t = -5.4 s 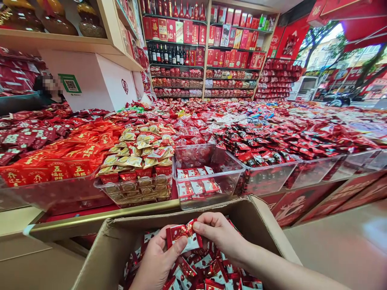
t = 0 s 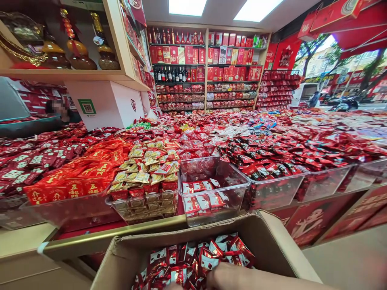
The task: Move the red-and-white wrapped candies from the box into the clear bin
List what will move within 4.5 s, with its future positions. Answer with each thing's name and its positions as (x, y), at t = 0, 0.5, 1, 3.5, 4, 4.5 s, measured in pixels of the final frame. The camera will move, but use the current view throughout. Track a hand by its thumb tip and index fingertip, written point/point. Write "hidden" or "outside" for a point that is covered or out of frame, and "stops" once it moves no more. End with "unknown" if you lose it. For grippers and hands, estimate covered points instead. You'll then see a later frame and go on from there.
red-and-white wrapped candy: hidden (197, 259) (199, 255) (198, 283) (197, 283) (197, 265)
right hand: outside (198, 265)/(197, 266) (202, 260)/(204, 258) outside/(203, 287) (203, 289)/(205, 286) (203, 254)/(207, 261)

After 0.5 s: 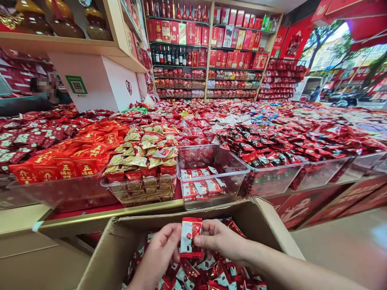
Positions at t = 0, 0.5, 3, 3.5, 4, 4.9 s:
red-and-white wrapped candy: (192, 238) (194, 234) (192, 258) (191, 259) (192, 243) (195, 236)
left hand: (185, 229)/(188, 226) (194, 248)/(194, 251) unknown
right hand: (194, 243)/(191, 244) (197, 239)/(198, 237) (195, 265)/(196, 262) (196, 264)/(199, 261) (198, 234)/(201, 240) (201, 224)/(205, 235)

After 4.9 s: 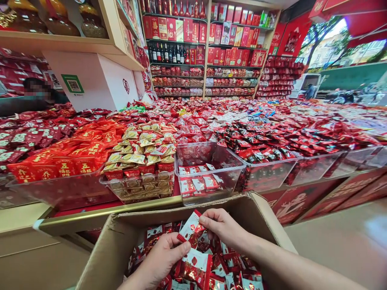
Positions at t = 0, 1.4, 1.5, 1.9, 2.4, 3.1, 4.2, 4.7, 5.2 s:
red-and-white wrapped candy: (193, 230) (185, 172) (184, 172) (184, 172) (183, 171) (183, 170) (187, 156) (180, 232) (187, 212)
red-and-white wrapped candy: (195, 267) (184, 240) (183, 236) (182, 232) (181, 225) (182, 219) (162, 256) hidden hidden
left hand: (192, 243)/(192, 249) (180, 226)/(177, 222) (178, 225)/(175, 220) (175, 221)/(173, 218) (172, 218)/(169, 214) (172, 220)/(168, 214) (170, 225)/(170, 229) unknown
right hand: (199, 218)/(202, 229) (186, 191)/(190, 192) (186, 191)/(190, 191) (185, 190)/(188, 187) (185, 188)/(190, 186) (186, 189)/(189, 187) (190, 163)/(190, 163) (188, 221)/(198, 228) (198, 205)/(204, 217)

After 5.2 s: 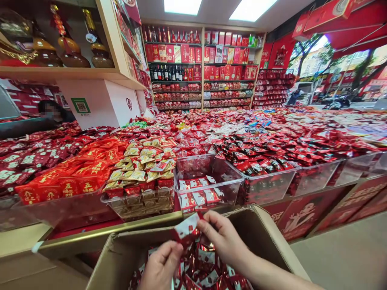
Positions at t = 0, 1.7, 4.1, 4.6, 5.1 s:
red-and-white wrapped candy: (188, 230) (191, 226) (183, 185) stops
right hand: (199, 223)/(206, 235) (199, 236)/(194, 217) (187, 200)/(192, 199) (190, 197)/(193, 198) (192, 195)/(193, 196)

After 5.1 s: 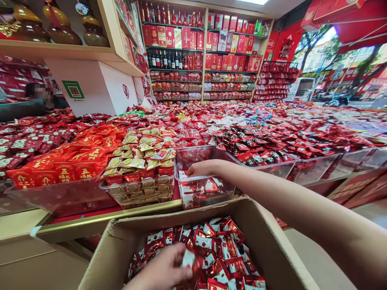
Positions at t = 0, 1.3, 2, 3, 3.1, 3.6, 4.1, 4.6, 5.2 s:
red-and-white wrapped candy: (192, 262) (205, 159) (202, 172) (198, 171) (197, 173) stops
red-and-white wrapped candy: hidden hidden hidden hidden hidden hidden (185, 242) (176, 227) (175, 224)
left hand: (192, 272)/(193, 264) (191, 245)/(195, 242) (192, 253)/(196, 253) unknown
right hand: (191, 183)/(192, 185) (214, 166)/(212, 166) (207, 190)/(207, 189) (203, 186)/(204, 184) (203, 186)/(204, 183) (201, 184)/(204, 184) (203, 182)/(204, 182) (203, 180)/(205, 180) (201, 172)/(203, 173)

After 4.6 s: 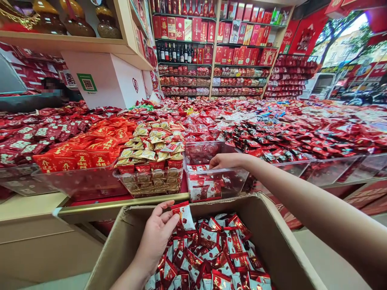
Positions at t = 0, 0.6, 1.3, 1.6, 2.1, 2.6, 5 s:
red-and-white wrapped candy: (183, 217) (183, 214) (193, 218) (195, 222) (217, 142) (207, 166) (201, 168)
left hand: (181, 212)/(174, 202) (181, 213)/(174, 203) (192, 222)/(190, 210) (192, 220)/(197, 214) (186, 217)/(188, 216) (190, 223)/(190, 221) (172, 268)/(170, 264)
right hand: (211, 174)/(212, 175) (209, 166)/(210, 167) (204, 222)/(208, 226) (203, 225)/(207, 227) (227, 145)/(224, 143) (215, 170)/(211, 172) (209, 172)/(208, 172)

